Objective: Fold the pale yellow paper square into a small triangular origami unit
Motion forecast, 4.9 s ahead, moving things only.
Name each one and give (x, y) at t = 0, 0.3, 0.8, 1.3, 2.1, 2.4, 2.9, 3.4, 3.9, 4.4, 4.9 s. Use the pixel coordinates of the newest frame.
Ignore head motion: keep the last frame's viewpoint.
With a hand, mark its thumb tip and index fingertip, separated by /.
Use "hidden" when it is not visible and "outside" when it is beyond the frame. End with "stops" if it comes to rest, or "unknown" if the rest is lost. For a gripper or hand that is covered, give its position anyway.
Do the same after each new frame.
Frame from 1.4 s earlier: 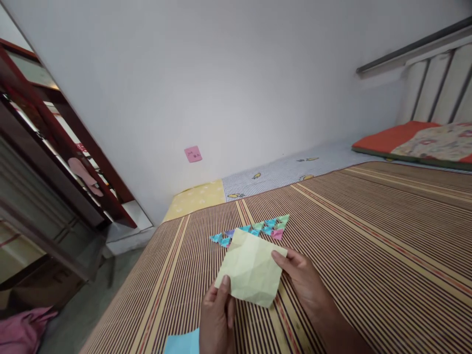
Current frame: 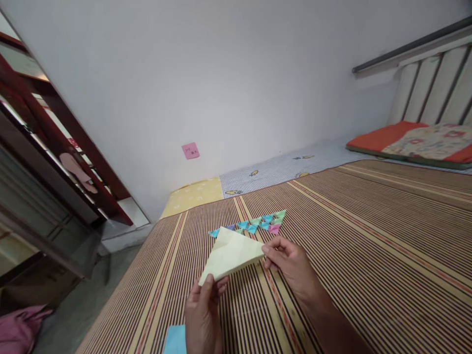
pale yellow paper square: (230, 254) (238, 270) (237, 259) (232, 253) (218, 266) (220, 264) (248, 267) (247, 275) (247, 277) stops
left hand: (214, 274)/(210, 271) (218, 274)/(217, 278) (218, 273)/(217, 271) (214, 273)/(209, 274) (221, 275)/(220, 271) (217, 277)/(215, 279) (243, 272)/(245, 272) (217, 273)/(220, 274) (249, 271)/(243, 270) (241, 271)/(245, 269) (254, 272)/(248, 270)
right hand: (262, 245)/(267, 252) (263, 245)/(269, 252) (258, 249)/(261, 255) (258, 248)/(266, 258) (249, 267)/(255, 276) (249, 270)/(257, 278) (254, 253)/(259, 262) (254, 258)/(263, 266) (254, 257)/(264, 267) (251, 261)/(262, 271) (254, 260)/(268, 270)

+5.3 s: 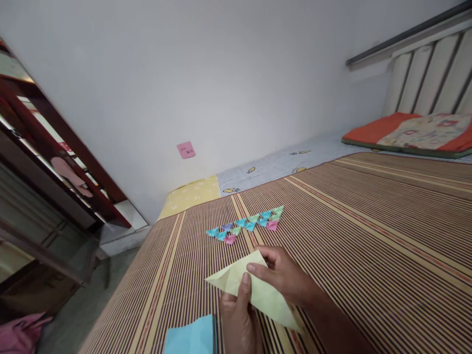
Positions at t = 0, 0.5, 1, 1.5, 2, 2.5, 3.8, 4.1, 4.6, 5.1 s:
pale yellow paper square: (251, 281) (249, 278) (248, 275) (251, 272) (247, 278) (211, 276) (204, 277) (221, 275) (236, 276) (239, 276)
left hand: (246, 271)/(248, 263) (248, 270)/(249, 269) (219, 275)/(224, 284) (242, 274)/(234, 273) (244, 272)/(244, 263) (205, 276)/(210, 278) (200, 276)/(206, 280) (219, 272)/(220, 274) (234, 271)/(235, 270) (206, 278)/(210, 298)
right hand: (247, 266)/(256, 273) (250, 256)/(264, 267) (253, 252)/(265, 263) (256, 249)/(270, 260) (249, 256)/(260, 268) (243, 259)/(247, 263) (245, 252)/(236, 254) (242, 261)/(239, 249) (246, 253)/(254, 265) (247, 255)/(257, 268)

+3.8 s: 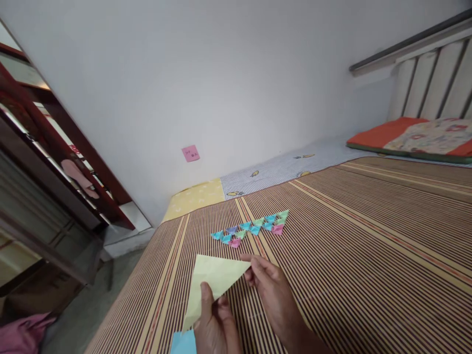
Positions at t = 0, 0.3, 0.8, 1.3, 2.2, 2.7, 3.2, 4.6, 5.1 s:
pale yellow paper square: (211, 279) (228, 278) (242, 279) (246, 279) (244, 268) (252, 267) (240, 274) (238, 271) (233, 267)
left hand: (206, 278)/(212, 283) (225, 274)/(226, 276) (241, 274)/(241, 273) (213, 280)/(217, 300) (233, 274)/(230, 285) (239, 274)/(233, 261) (242, 279)/(236, 268) (224, 277)/(217, 262) (208, 278)/(215, 256)
right hand: (252, 255)/(242, 256) (248, 264)/(246, 252) (253, 255)/(260, 268) (253, 258)/(264, 271) (261, 244)/(257, 263) (249, 262)/(249, 259) (253, 258)/(261, 268) (268, 263)/(248, 246) (252, 285)/(237, 292)

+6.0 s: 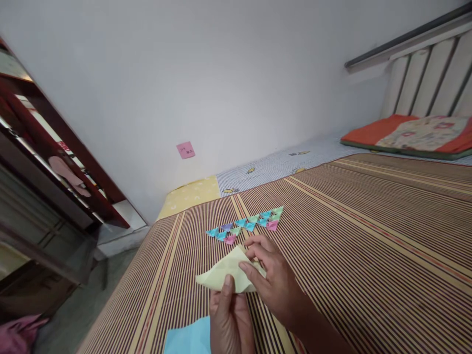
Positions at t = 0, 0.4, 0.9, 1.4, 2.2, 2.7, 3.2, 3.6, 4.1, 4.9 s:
pale yellow paper square: (232, 271) (231, 276) (230, 283) (230, 284) (230, 285) (234, 285) (240, 281) (247, 275) (242, 281) (230, 285)
left hand: (228, 275)/(217, 260) (229, 274)/(221, 261) (235, 274)/(223, 266) (235, 275)/(220, 266) (235, 275)/(219, 267) (240, 274)/(233, 269) (228, 276)/(225, 275) (208, 282)/(209, 287) (250, 274)/(243, 268) (240, 278)/(230, 270)
right hand: (245, 262)/(248, 268) (244, 263)/(250, 277) (245, 269)/(253, 282) (244, 267)/(253, 280) (243, 266)/(253, 279) (244, 269)/(255, 282) (247, 262)/(261, 277) (255, 256)/(266, 269) (251, 259)/(264, 273) (246, 291)/(254, 294)

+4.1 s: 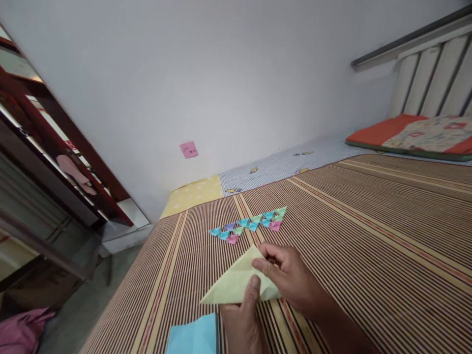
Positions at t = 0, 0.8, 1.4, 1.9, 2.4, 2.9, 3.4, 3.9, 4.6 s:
pale yellow paper square: (245, 279) (233, 283) (207, 281) (212, 280) (210, 281) (234, 280) (254, 286) (252, 288) (256, 292)
left hand: (253, 273)/(246, 267) (244, 277)/(233, 269) (209, 274)/(204, 266) (217, 275)/(223, 265) (213, 274)/(213, 264) (245, 272)/(235, 265) (255, 274)/(242, 262) (250, 274)/(239, 265) (257, 272)/(251, 267)
right hand: (254, 258)/(267, 272) (249, 290)/(257, 292) (258, 289)/(262, 297) (219, 284)/(219, 285) (242, 266)/(254, 281) (248, 278)/(248, 267) (253, 258)/(262, 266) (253, 277)/(264, 275) (257, 265)/(272, 275)

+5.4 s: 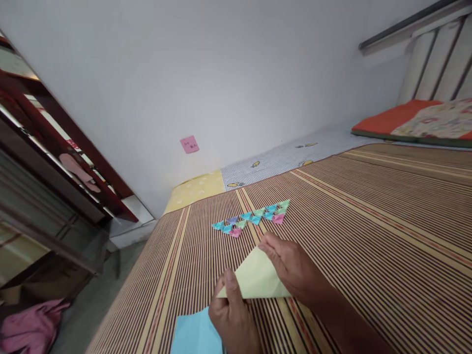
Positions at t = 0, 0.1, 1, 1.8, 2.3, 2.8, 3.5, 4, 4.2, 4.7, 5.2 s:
pale yellow paper square: (257, 276) (258, 275) (258, 272) (230, 265) (230, 264) (224, 268) (249, 278) (263, 274) (263, 275) (266, 267) (233, 257)
left hand: (230, 269)/(242, 283) (227, 270)/(239, 293) (238, 269)/(245, 292) (236, 272)/(239, 275) (242, 280)/(232, 270) (236, 283)/(227, 275) (249, 276)/(245, 270) (263, 279)/(257, 274) (251, 268)/(248, 265) (221, 264)/(223, 265) (238, 265)/(235, 271)
right hand: (261, 242)/(269, 258) (261, 241)/(270, 258) (264, 237)/(275, 254) (273, 225)/(266, 230) (237, 269)/(232, 274) (256, 252)/(271, 270) (253, 273)/(251, 261) (260, 248)/(266, 254) (260, 248)/(265, 255) (265, 240)/(270, 249) (253, 276)/(261, 277)

